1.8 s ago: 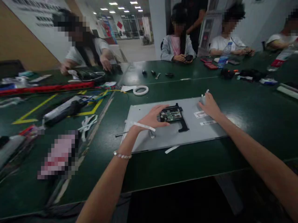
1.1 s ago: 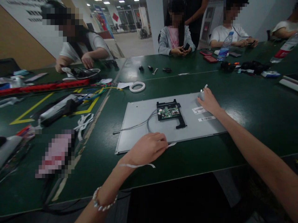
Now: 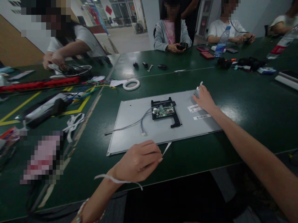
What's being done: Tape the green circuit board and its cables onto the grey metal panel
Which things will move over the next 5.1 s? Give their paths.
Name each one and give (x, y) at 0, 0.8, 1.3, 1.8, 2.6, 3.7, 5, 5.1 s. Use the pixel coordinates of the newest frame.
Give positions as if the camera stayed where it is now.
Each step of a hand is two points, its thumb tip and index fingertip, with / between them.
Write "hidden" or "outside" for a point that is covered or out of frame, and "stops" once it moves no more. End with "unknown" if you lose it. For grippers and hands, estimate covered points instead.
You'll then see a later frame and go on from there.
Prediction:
white tape strip: (166, 149) (150, 130) (165, 106) (167, 109) (166, 113) (164, 111) (161, 114) (161, 113)
white tape strip: (119, 181) (96, 165) (126, 126) (134, 134) (141, 138) (137, 137) (134, 133) (135, 132)
white tape strip: (199, 87) (200, 84) (176, 101) (178, 101) (178, 100) (176, 100) (147, 113) (147, 112)
left hand: (159, 159)/(163, 163) (144, 131)/(145, 134) (158, 104)/(158, 108) (160, 111)/(160, 115) (157, 114)/(156, 120) (155, 109)/(152, 115) (159, 109)/(163, 110) (158, 109)/(162, 108)
right hand: (194, 96)/(198, 86) (194, 93)/(194, 84) (174, 110)/(172, 108) (176, 107)/(177, 108) (176, 110)/(180, 112) (175, 111)/(177, 113) (166, 123)/(168, 118) (168, 120)/(169, 116)

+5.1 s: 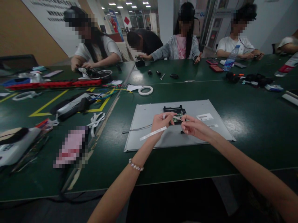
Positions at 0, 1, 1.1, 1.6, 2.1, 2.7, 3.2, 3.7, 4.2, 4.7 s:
white tape strip: (178, 118) (180, 107) (181, 108) (181, 110) stops
white tape strip: (154, 133) (166, 116) (166, 116) (167, 116) (168, 116) (167, 113) (172, 114) (183, 111) (187, 123) (186, 123)
white tape strip: (164, 116) hidden hidden hidden hidden hidden hidden (155, 130) hidden hidden
left hand: (175, 114)/(177, 114) (174, 101)/(176, 102) (176, 102)/(177, 103) (174, 107)/(177, 105) (174, 109)/(178, 107) (174, 105)/(178, 102) (178, 102)/(181, 99) (176, 104)/(175, 113) (180, 123)/(178, 130) (181, 125)/(177, 128)
right hand: (183, 125)/(183, 122) (184, 109)/(184, 104) (184, 109)/(185, 104) (186, 112)/(185, 105) (186, 113)/(186, 107) (188, 111)/(186, 106) (183, 115)/(181, 113) (195, 110)/(193, 109) (196, 122)/(193, 122) (190, 122)/(192, 118)

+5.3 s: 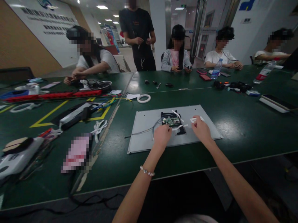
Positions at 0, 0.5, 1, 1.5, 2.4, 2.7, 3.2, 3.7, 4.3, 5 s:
white tape strip: hidden (167, 150) (158, 140) (154, 134) (149, 117) (148, 118) (148, 118) (146, 119) (148, 119) (150, 121)
left hand: (171, 128)/(169, 132) (163, 133)/(167, 134) (153, 129)/(158, 127) (157, 128)/(161, 126) (148, 128)/(152, 124) (145, 129)/(152, 125) (145, 128)/(152, 125) (148, 127)/(151, 125) (148, 127)/(151, 126) (151, 126)/(153, 121)
right hand: (193, 124)/(193, 119) (171, 154)/(169, 148) (171, 148)/(166, 138) (169, 150)/(160, 148) (156, 126)/(154, 126) (155, 128)/(153, 128) (155, 127)/(153, 127) (154, 128)/(152, 128) (154, 129)/(152, 128) (148, 146)/(151, 130)

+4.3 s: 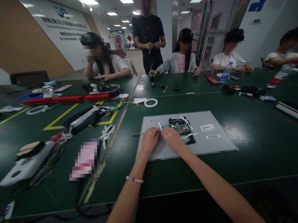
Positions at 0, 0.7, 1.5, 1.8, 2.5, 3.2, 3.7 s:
grey metal panel: (183, 134) (183, 134) (183, 134) (183, 134) (183, 134) (183, 134) (193, 134)
green circuit board in black bracket with cables: (181, 128) (181, 128) (181, 128) (181, 128) (181, 128) (181, 128) (188, 128)
white tape strip: (160, 127) (162, 130) (169, 132) stops
left hand: (157, 133)/(161, 132) (161, 132)/(163, 127) (166, 134)/(162, 121) (166, 133)/(159, 121) (164, 133)/(163, 125) (162, 129)/(158, 120) (151, 128)/(147, 120)
right hand: (164, 136)/(162, 135) (158, 154)/(161, 137) (195, 157)/(189, 145) (216, 150)/(211, 141) (214, 152)/(210, 142) (210, 153)/(207, 140) (216, 156)/(209, 139)

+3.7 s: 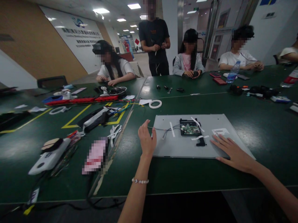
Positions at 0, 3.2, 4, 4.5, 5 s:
grey metal panel: (196, 136) (256, 125) stops
left hand: (153, 129)/(150, 121) (161, 132)/(160, 123) stops

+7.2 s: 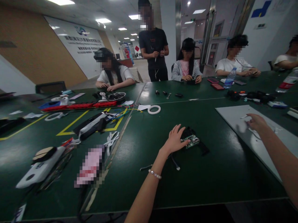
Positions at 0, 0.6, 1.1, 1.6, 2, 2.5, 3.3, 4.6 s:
white tape strip: (254, 133) (254, 133) (254, 133) (254, 133) (254, 133) hidden hidden (175, 139)
white tape strip: hidden hidden (231, 105) (171, 149) (175, 149) stops
left hand: (189, 142)/(186, 128) (189, 142)/(187, 132) (189, 142)/(187, 132) (186, 143)/(188, 136) (187, 142)/(188, 133) stops

